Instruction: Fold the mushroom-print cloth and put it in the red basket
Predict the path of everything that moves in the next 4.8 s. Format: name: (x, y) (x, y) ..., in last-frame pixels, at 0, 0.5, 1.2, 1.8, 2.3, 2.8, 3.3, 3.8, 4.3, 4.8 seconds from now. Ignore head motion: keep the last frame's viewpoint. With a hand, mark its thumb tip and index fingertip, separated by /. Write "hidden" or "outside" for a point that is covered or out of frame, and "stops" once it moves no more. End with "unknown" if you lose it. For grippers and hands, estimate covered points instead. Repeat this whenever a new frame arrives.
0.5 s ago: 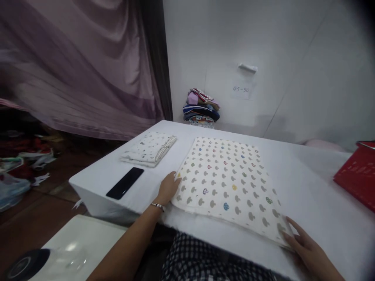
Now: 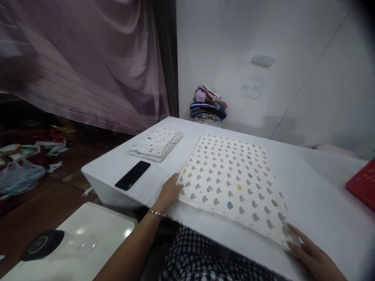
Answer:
left hand: (180, 185)/(177, 174) (181, 183)/(178, 176) (207, 176)/(205, 166) (205, 165)/(202, 157) (208, 161)/(202, 153) (205, 157)/(199, 151) stops
right hand: (289, 238)/(288, 226) (265, 225)/(261, 214) unknown

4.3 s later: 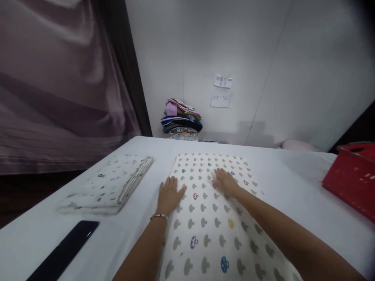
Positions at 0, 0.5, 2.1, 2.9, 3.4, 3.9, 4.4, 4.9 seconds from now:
white mushroom-print cloth: (214, 198) (218, 197) (216, 190) (219, 193) (216, 191) (217, 193) (215, 196) (213, 197)
right hand: (213, 180)/(215, 172) (196, 162)/(199, 156) (180, 153)/(180, 154) (178, 157)/(178, 157) (175, 162)/(176, 157) (188, 162)/(192, 156) (205, 162)/(208, 157) (223, 162)/(227, 158)

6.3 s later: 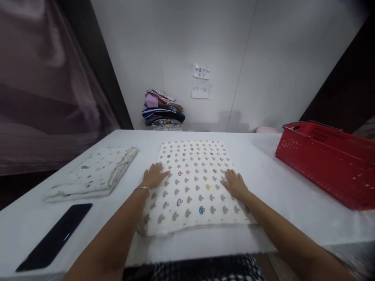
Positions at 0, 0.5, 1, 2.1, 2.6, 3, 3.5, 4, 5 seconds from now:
left hand: (169, 172)/(163, 166) (162, 183)/(159, 176) (155, 233)/(157, 214) (150, 235)/(153, 223) (166, 237)/(168, 223) (196, 227)/(198, 224) (197, 224)/(198, 224) (196, 219)/(195, 222) (186, 229)/(190, 226)
right hand: (222, 178)/(225, 169) (228, 189)/(227, 180) (266, 217)/(260, 211) (261, 219)/(253, 214) (261, 225)/(252, 218) (255, 228)/(247, 219) (232, 222)/(227, 219) (229, 224)/(224, 220) (216, 221)/(209, 219)

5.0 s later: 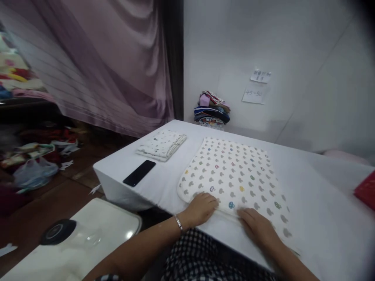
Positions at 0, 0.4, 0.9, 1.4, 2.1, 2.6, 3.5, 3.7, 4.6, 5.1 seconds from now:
left hand: (215, 209)/(217, 209) (194, 201)/(200, 199) (183, 194)/(186, 195) (183, 189)/(187, 187) (183, 190)/(178, 195) (178, 193)/(178, 195) (179, 191)/(178, 195) (180, 191)/(179, 193) (179, 189)/(178, 185) (181, 188)/(178, 190)
right hand: (244, 219)/(236, 214) (240, 219)/(238, 219) (240, 219)/(234, 219) (222, 212)/(222, 214) (186, 190)/(188, 193) (186, 194)/(182, 192) (184, 196)/(183, 198) (183, 196)/(184, 198) (226, 195)/(222, 188) (241, 200)/(240, 189)

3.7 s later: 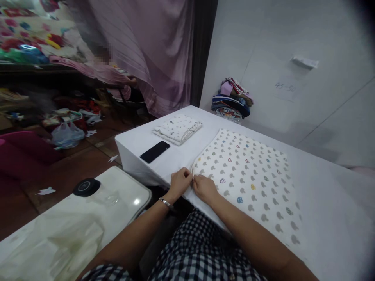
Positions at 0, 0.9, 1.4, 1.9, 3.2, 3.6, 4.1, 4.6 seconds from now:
left hand: (191, 175)/(190, 177) (190, 173)/(189, 169) (192, 172)/(189, 174) (188, 171)/(186, 171) (192, 169)/(187, 168) (188, 167)/(186, 167) (185, 166)/(184, 165) (184, 169)/(185, 170)
right hand: (193, 180)/(194, 182) (236, 189)/(232, 181) (250, 197)/(250, 186) (257, 201)/(255, 189) (294, 233)/(302, 232) (299, 235)/(304, 230) (293, 243)/(294, 228) (215, 179)/(213, 167)

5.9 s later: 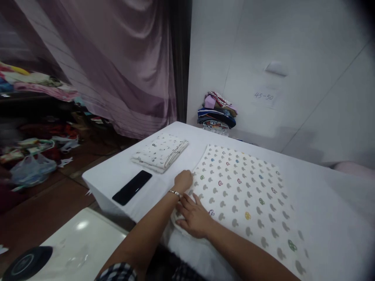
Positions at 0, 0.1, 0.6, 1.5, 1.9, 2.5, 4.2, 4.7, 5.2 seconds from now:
left hand: (191, 174)/(190, 177) (191, 171)/(191, 175) (194, 172)/(192, 178) (193, 172)/(191, 174) (196, 168)/(193, 174) (198, 167)/(195, 172) (204, 156)/(200, 160) (204, 155)/(201, 156) unknown
right hand: (176, 223)/(174, 204) (176, 223)/(175, 204) (177, 222)/(175, 205) (177, 223)/(175, 205) (177, 223)/(175, 205) (176, 223)/(175, 203) (177, 219)/(175, 208) (176, 220)/(174, 204) (179, 211)/(173, 206)

